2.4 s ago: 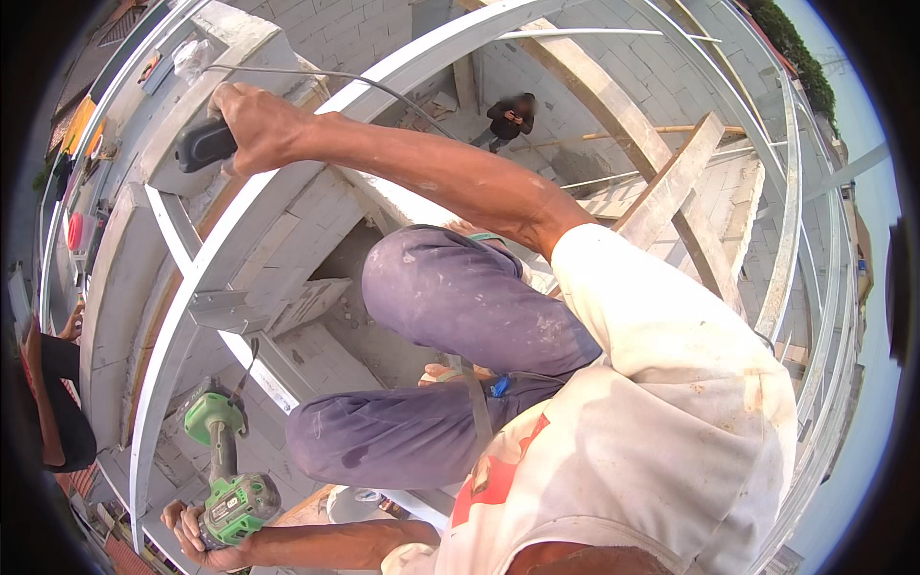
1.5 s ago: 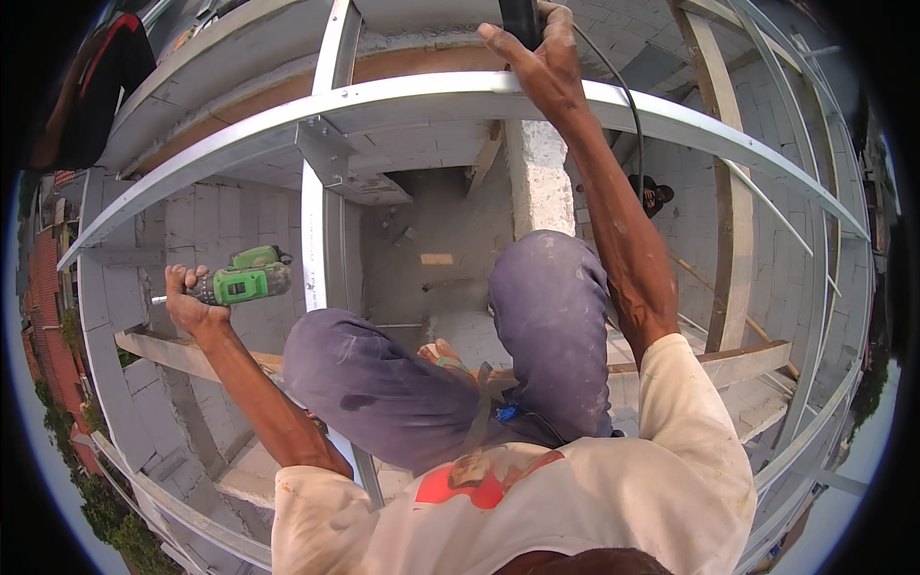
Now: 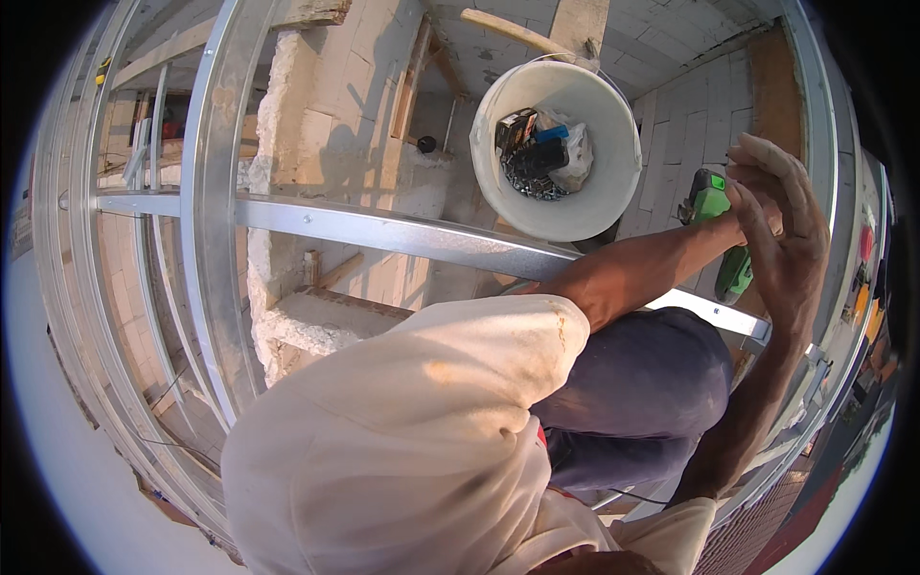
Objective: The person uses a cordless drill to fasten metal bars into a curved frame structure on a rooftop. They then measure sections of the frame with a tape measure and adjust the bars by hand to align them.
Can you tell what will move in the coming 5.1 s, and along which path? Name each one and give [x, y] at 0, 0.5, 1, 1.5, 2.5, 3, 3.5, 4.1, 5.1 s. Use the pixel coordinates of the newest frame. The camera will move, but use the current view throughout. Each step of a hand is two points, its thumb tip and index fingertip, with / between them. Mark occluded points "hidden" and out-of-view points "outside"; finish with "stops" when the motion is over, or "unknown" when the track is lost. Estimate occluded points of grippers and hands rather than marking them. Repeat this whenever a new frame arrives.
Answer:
green cordless drill: [723, 241] [762, 280] [731, 263] [770, 270] [789, 431] [779, 452] [758, 455] [737, 496] [751, 452]
cigarette: hidden [793, 154] [745, 153] [695, 157] [699, 202] [700, 219] [691, 226] [692, 219] [725, 232]
left hand: [787, 195]/[780, 172] [810, 208]/[803, 206] [826, 210]/[817, 202] [721, 233]/[713, 193] [679, 283]/[694, 240] [683, 296]/[691, 246] [674, 297]/[690, 252] [676, 295]/[695, 239] [697, 298]/[722, 247]
right hand: [731, 191]/[741, 138] [725, 297]/[773, 269] [724, 257]/[759, 236] [782, 275]/[807, 269] [782, 453]/[786, 464] [770, 448]/[785, 462] [754, 457]/[775, 466] [729, 495]/[747, 501] [742, 462]/[757, 462]

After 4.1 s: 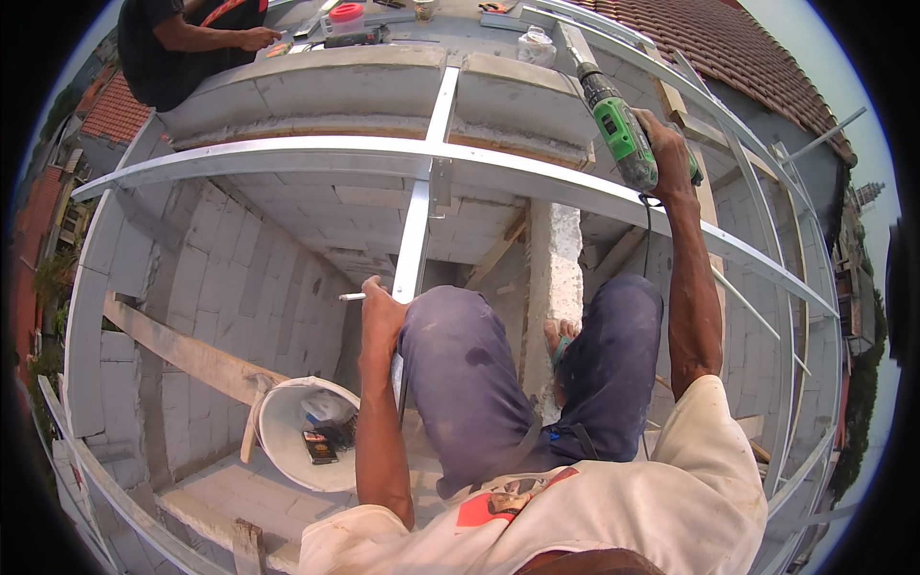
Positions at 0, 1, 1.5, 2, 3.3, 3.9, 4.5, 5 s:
green cordless drill: [622, 135] [583, 109] [673, 116] [587, 60] [504, 96] [508, 54] hidden hidden
cigarette: [351, 296] [345, 272] [418, 149] [472, 162] [482, 153] [485, 164] [490, 218] [503, 544]
left hand: [422, 296]/[371, 279] [419, 272]/[368, 254] [479, 159]/[462, 130] [515, 168]/[490, 166] [516, 173]/[498, 162] [522, 172]/[500, 162] [536, 188]/[507, 168] [560, 472]/[494, 520]
right hand: [626, 144]/[627, 112] [597, 116]/[591, 94] [672, 132]/[666, 119] [603, 70]/[597, 68] [514, 103]/[511, 91] [537, 66]/[532, 50] [573, 231]/[556, 208] [575, 202]/[558, 191]

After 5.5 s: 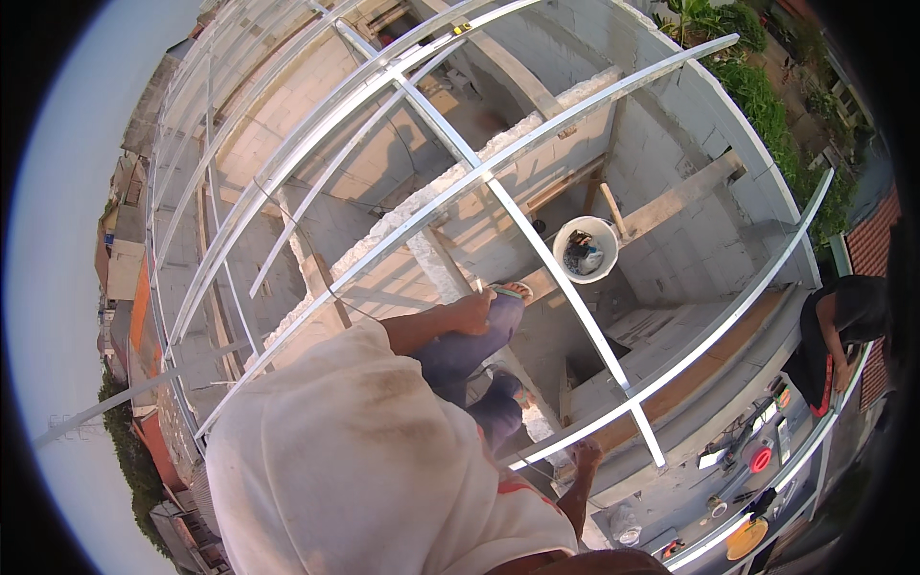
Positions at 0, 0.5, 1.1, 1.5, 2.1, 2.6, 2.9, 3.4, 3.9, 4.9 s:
cigarette: [479, 286] [459, 280] [496, 276] [560, 322] [614, 435] [650, 456] [646, 485] [660, 517] stops
left hand: [487, 324]/[490, 293] [468, 315]/[475, 295] [493, 319]/[512, 293] [553, 350]/[573, 310] [276, 484]/[501, 530] [294, 497]/[514, 569] [317, 475]/[541, 552] [525, 349]/[536, 329] [482, 359]/[492, 308] [491, 336]/[488, 306]
right hand: [579, 441]/[581, 438] [563, 441]/[570, 435] [558, 430]/[568, 423] [557, 443]/[564, 437] [540, 437]/[541, 435] [533, 441]/[539, 438] [530, 445]/[540, 439] [533, 445]/[543, 441] [532, 443]/[540, 437] [523, 438]/[530, 430]

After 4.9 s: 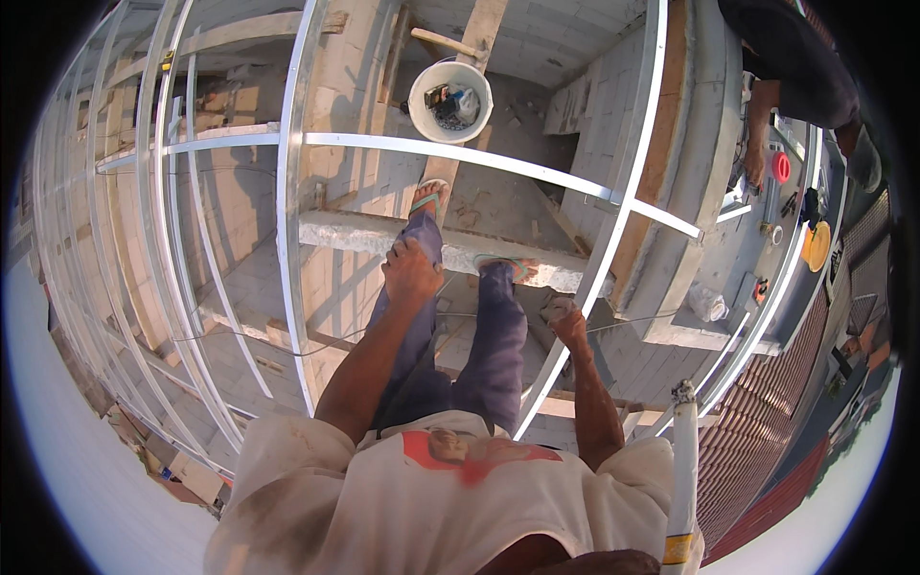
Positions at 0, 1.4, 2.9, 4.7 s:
left hand: [438, 268]/[408, 245] [437, 253]/[418, 232] [310, 170]/[295, 169] [302, 183]/[285, 167]
right hand: [554, 314]/[554, 301] [559, 284]/[564, 266] [498, 175]/[499, 157] [490, 169]/[487, 152]

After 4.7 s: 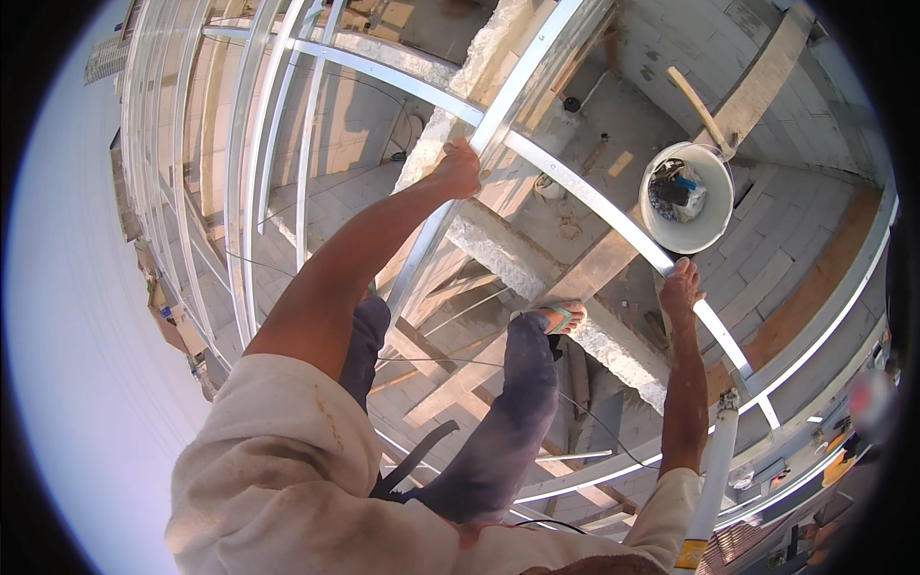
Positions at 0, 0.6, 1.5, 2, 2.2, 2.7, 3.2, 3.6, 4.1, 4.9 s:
left hand: [472, 182]/[455, 148] [474, 174]/[459, 138] [359, 83]/[356, 56] [349, 65]/[354, 54] [352, 67]/[353, 56] [359, 66]/[358, 56] [357, 71]/[362, 57] [355, 75]/[367, 61] [354, 82]/[366, 68] [351, 53]/[348, 60]
right hand: [674, 285]/[680, 264] [673, 277]/[684, 263] [532, 129]/[555, 141] [534, 133]/[576, 144] [533, 131]/[575, 141] [554, 141]/[590, 156] [565, 154]/[607, 160] [558, 152]/[604, 162] [555, 156]/[599, 182] [346, 125]/[362, 125]

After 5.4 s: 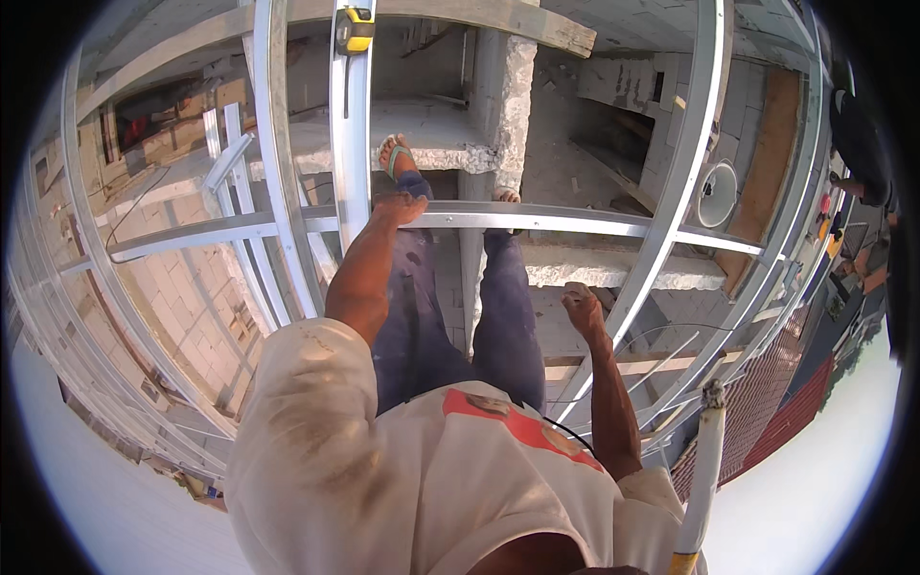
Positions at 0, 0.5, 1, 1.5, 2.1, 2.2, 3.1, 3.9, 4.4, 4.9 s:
yellow and black tape measure: [354, 30] [354, 30] [354, 30] [354, 30] [343, 32] [352, 29] [351, 30] [409, 95] [404, 99] [408, 115]
long silver metal channel bar: [351, 101] [351, 101] [351, 101] [351, 101] [328, 10] outside [350, 97] [353, 1] outside [369, 7]
left hand: [425, 199]/[408, 203] [438, 210]/[434, 211] [437, 201]/[424, 209] [440, 202]/[426, 200] [386, 245]/[352, 235] [391, 245]/[346, 237] [401, 243]/[356, 238] [386, 239]/[373, 238] [398, 248]/[379, 240] [414, 266]/[381, 265]
right hand: [563, 296]/[567, 283] [572, 262]/[572, 250] [565, 251]/[563, 246] [501, 180]/[502, 169] [364, 74]/[330, 38] [372, 61]/[336, 37] [369, 56]/[336, 17] [424, 72]/[406, 75] [420, 74]/[406, 78] [425, 91]/[409, 91]

